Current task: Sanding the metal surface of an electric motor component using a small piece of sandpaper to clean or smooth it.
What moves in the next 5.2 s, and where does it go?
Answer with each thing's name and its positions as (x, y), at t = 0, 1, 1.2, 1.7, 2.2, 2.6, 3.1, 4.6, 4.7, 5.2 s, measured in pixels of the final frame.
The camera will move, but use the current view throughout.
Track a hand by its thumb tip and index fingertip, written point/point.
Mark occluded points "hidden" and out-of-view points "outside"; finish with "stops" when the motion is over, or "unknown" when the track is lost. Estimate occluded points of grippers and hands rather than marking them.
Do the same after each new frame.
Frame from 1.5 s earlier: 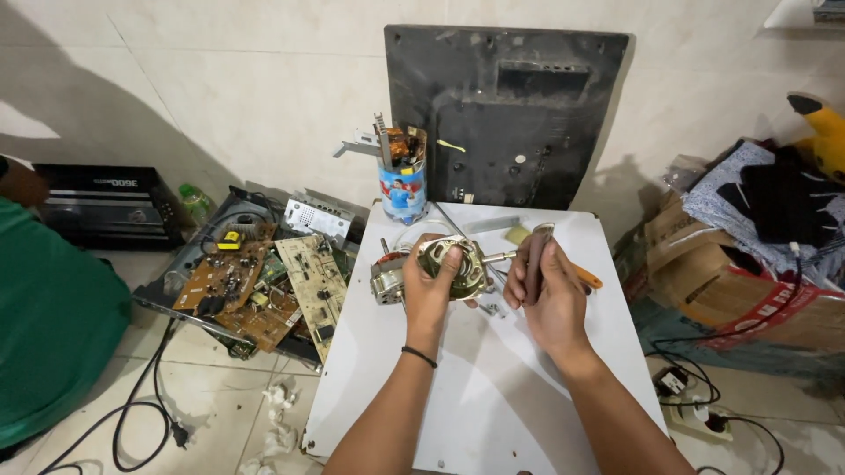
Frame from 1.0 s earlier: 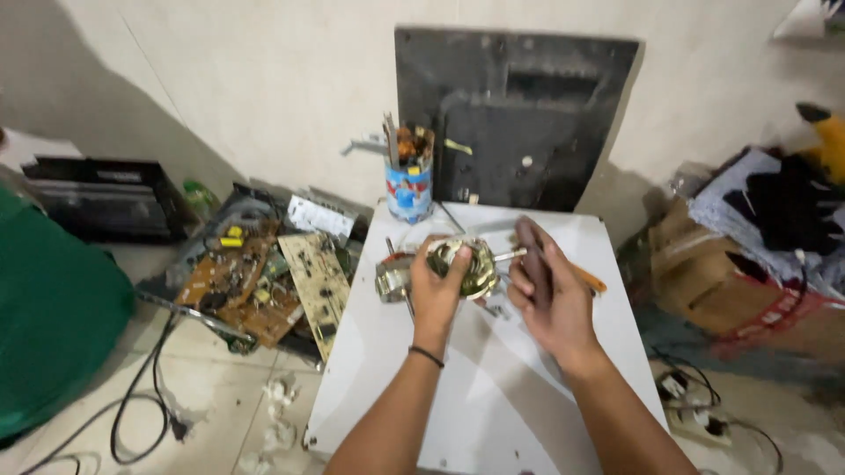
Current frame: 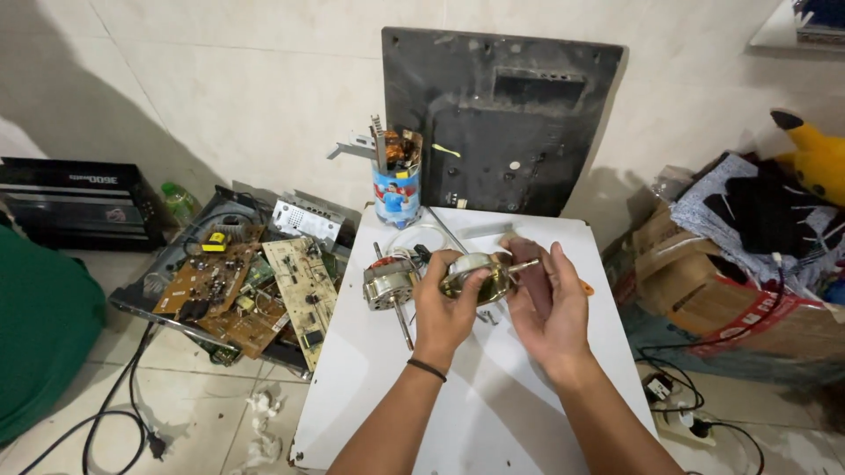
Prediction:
round metal motor end cover: (475, 278) (468, 278) (470, 279) (454, 273) (450, 272) (451, 274) (449, 273) (452, 271) (452, 271) (442, 265)
reddish-brown sandpaper piece: (531, 272) (505, 276) (509, 274) (510, 281) (506, 280) (505, 278) (502, 284) (506, 276) (503, 280) (493, 269)
left hand: (485, 270)/(467, 261) (465, 270)/(472, 263) (464, 270)/(476, 265) (457, 251)/(448, 244) (454, 254)/(446, 244) (457, 252)/(452, 250) (456, 256)/(449, 250) (449, 251)/(444, 245) (452, 251)/(446, 246) (443, 244)/(441, 244)
right hand: (554, 244)/(519, 238) (514, 260)/(498, 254) (508, 270)/(494, 253) (511, 277)/(504, 259) (505, 275)/(497, 266) (506, 274)/(504, 253) (500, 279)/(493, 266) (512, 266)/(500, 250) (503, 270)/(494, 250) (498, 292)/(493, 239)

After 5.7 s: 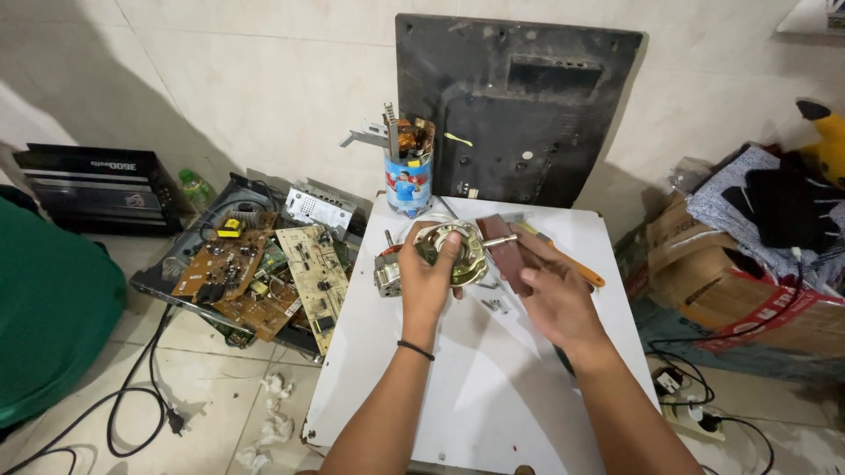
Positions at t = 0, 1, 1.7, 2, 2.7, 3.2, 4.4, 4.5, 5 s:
round metal motor end cover: (454, 253) (476, 264) (485, 268) (485, 267) (489, 266) (487, 265) (476, 265) (467, 261) (466, 259)
reddish-brown sandpaper piece: (504, 253) (522, 249) (529, 250) (522, 254) (520, 253) (515, 252) (510, 257) stops
left hand: (455, 233)/(451, 231) (482, 248)/(472, 243) (498, 260)/(485, 249) (495, 261)/(485, 250) (492, 266)/(496, 253) (494, 261)/(486, 248) (485, 252)/(475, 241) (474, 245)/(464, 237) (474, 246)/(462, 239)
right hand: (514, 269)/(509, 225) (510, 267)/(522, 227) (527, 257)/(521, 259) (519, 259)/(511, 241) (516, 245)/(517, 293) (517, 261)/(507, 269) (521, 255)/(506, 239) (502, 269)/(506, 228) (493, 275)/(526, 222)

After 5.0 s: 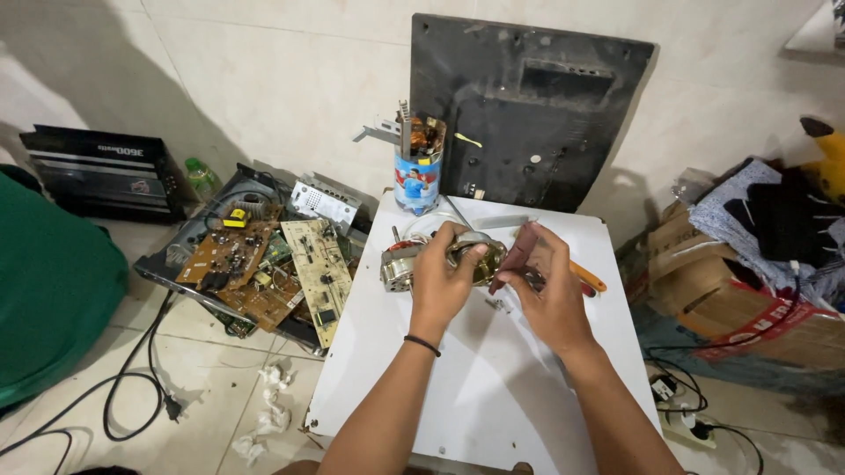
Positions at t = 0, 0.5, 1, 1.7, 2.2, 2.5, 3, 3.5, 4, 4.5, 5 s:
reddish-brown sandpaper piece: (516, 255) (511, 247) (507, 275) (502, 294) (502, 288) (507, 295) (514, 289) (518, 288) (521, 290) (518, 282) (534, 264)
left hand: (484, 245)/(472, 238) (480, 245)/(473, 238) (487, 252)/(480, 240) (498, 264)/(494, 244) (491, 256)/(484, 237) (491, 255)/(484, 239) (499, 257)/(494, 240) (493, 245)/(487, 231) (499, 253)/(493, 236) (491, 248)/(484, 234) (472, 230)/(466, 220)
right hand: (501, 274)/(536, 224) (503, 272)/(508, 231) (506, 276)/(511, 272) (502, 283)/(505, 289) (504, 282)/(503, 282) (502, 285)/(503, 290) (507, 268)/(506, 293) (516, 262)/(506, 281) (517, 268)/(506, 287) (518, 259)/(509, 272) (548, 248)/(527, 249)

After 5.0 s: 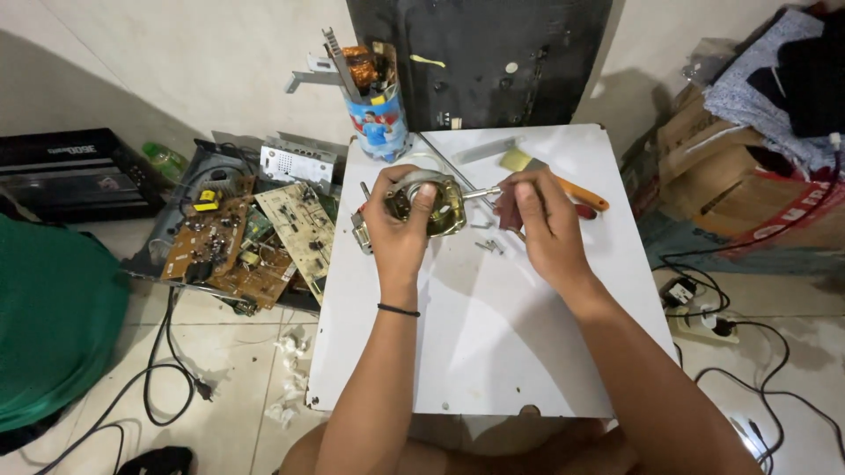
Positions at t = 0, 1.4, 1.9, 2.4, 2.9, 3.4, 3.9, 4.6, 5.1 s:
round metal motor end cover: (428, 202) (229, 242) (371, 203) (431, 212) (444, 212) (443, 210) (439, 213) (431, 207) (414, 200)
reddish-brown sandpaper piece: (510, 206) (256, 230) (412, 194) (467, 210) (470, 230) (470, 232) (463, 233) (497, 196) (472, 207)
left hand: (430, 181)/(421, 171) (217, 249)/(190, 221) (356, 206)/(337, 172) (431, 219)/(423, 182) (436, 234)/(443, 188) (436, 236)/(443, 186) (433, 231)/(437, 187) (420, 203)/(411, 169) (401, 198)/(391, 178)
right hand: (523, 184)/(501, 189) (276, 240)/(276, 236) (418, 205)/(424, 190) (457, 213)/(474, 212) (454, 236)/(455, 230) (455, 228)/(454, 231) (450, 231)/(451, 233) (501, 192)/(507, 195) (467, 209)/(472, 197)

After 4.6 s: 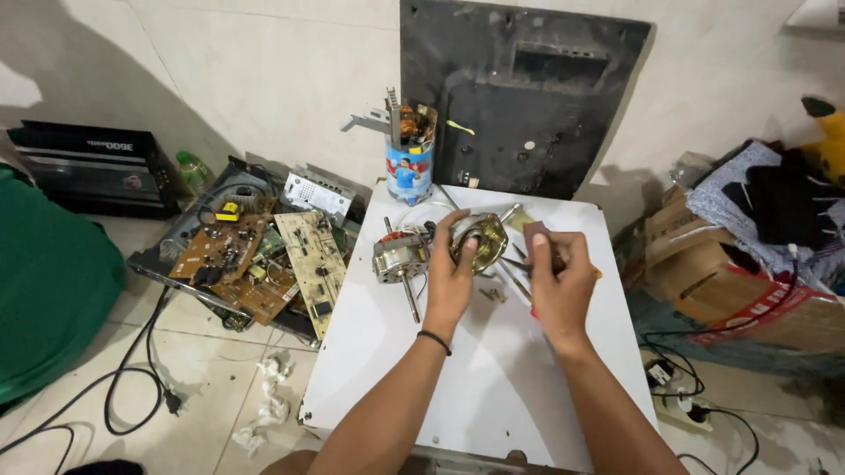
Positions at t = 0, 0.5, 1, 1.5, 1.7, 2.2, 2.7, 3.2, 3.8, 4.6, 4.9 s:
round metal motor end cover: (479, 241) (464, 234) (456, 236) (467, 249) (479, 250) (477, 254) (475, 255) stops
reddish-brown sandpaper piece: (536, 241) (515, 246) (501, 258) (486, 272) (498, 265) (499, 266) (497, 269) hidden hidden hidden (485, 280)
left hand: (471, 236)/(467, 207) (455, 230)/(448, 213) (459, 235)/(444, 227) (480, 248)/(484, 219) (485, 256)/(495, 218) (478, 260)/(491, 223) (481, 263)/(493, 227) (481, 256)/(490, 224) (485, 256)/(493, 225) (481, 253)/(491, 220) (478, 252)/(488, 220)
right hand: (540, 238)/(544, 242) (511, 247)/(515, 238) (497, 260)/(496, 246) (484, 287)/(474, 286) (496, 284)/(490, 282) (498, 279)/(493, 278) (499, 285)/(493, 282) (496, 291)/(489, 291) (497, 293)/(490, 292) (482, 294)/(480, 294) (482, 285)/(472, 286)

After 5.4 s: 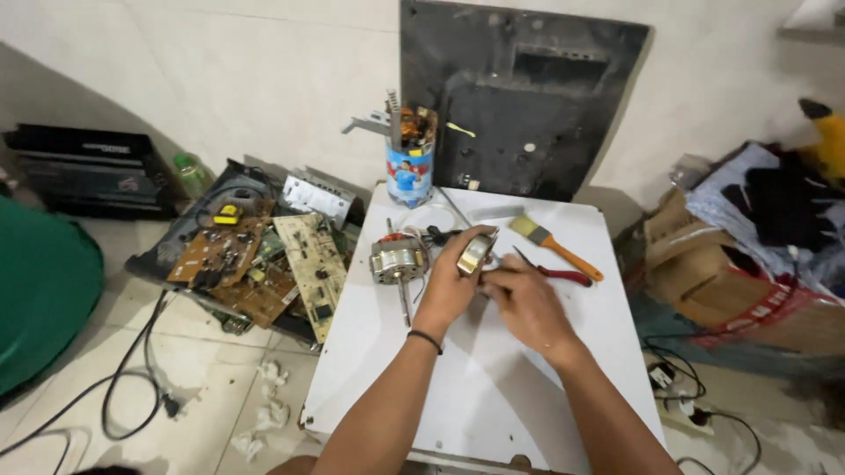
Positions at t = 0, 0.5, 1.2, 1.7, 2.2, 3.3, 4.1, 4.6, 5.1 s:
reddish-brown sandpaper piece: (487, 284) (489, 282) (490, 286) (503, 280) (533, 241) (514, 250) (506, 271) stops
left hand: (482, 255)/(493, 220) (481, 253)/(492, 220) (486, 255)/(497, 225) (485, 246)/(492, 217) (473, 241)/(469, 220) (480, 243)/(474, 218) (487, 253)/(478, 232) (491, 260)/(483, 236) (490, 263)/(484, 236)
right hand: (487, 289)/(479, 282) (502, 288)/(484, 280) (498, 289)/(487, 288) (496, 277)/(487, 271) (540, 246)/(540, 232) (512, 252)/(513, 240) (494, 265)/(494, 261) stops

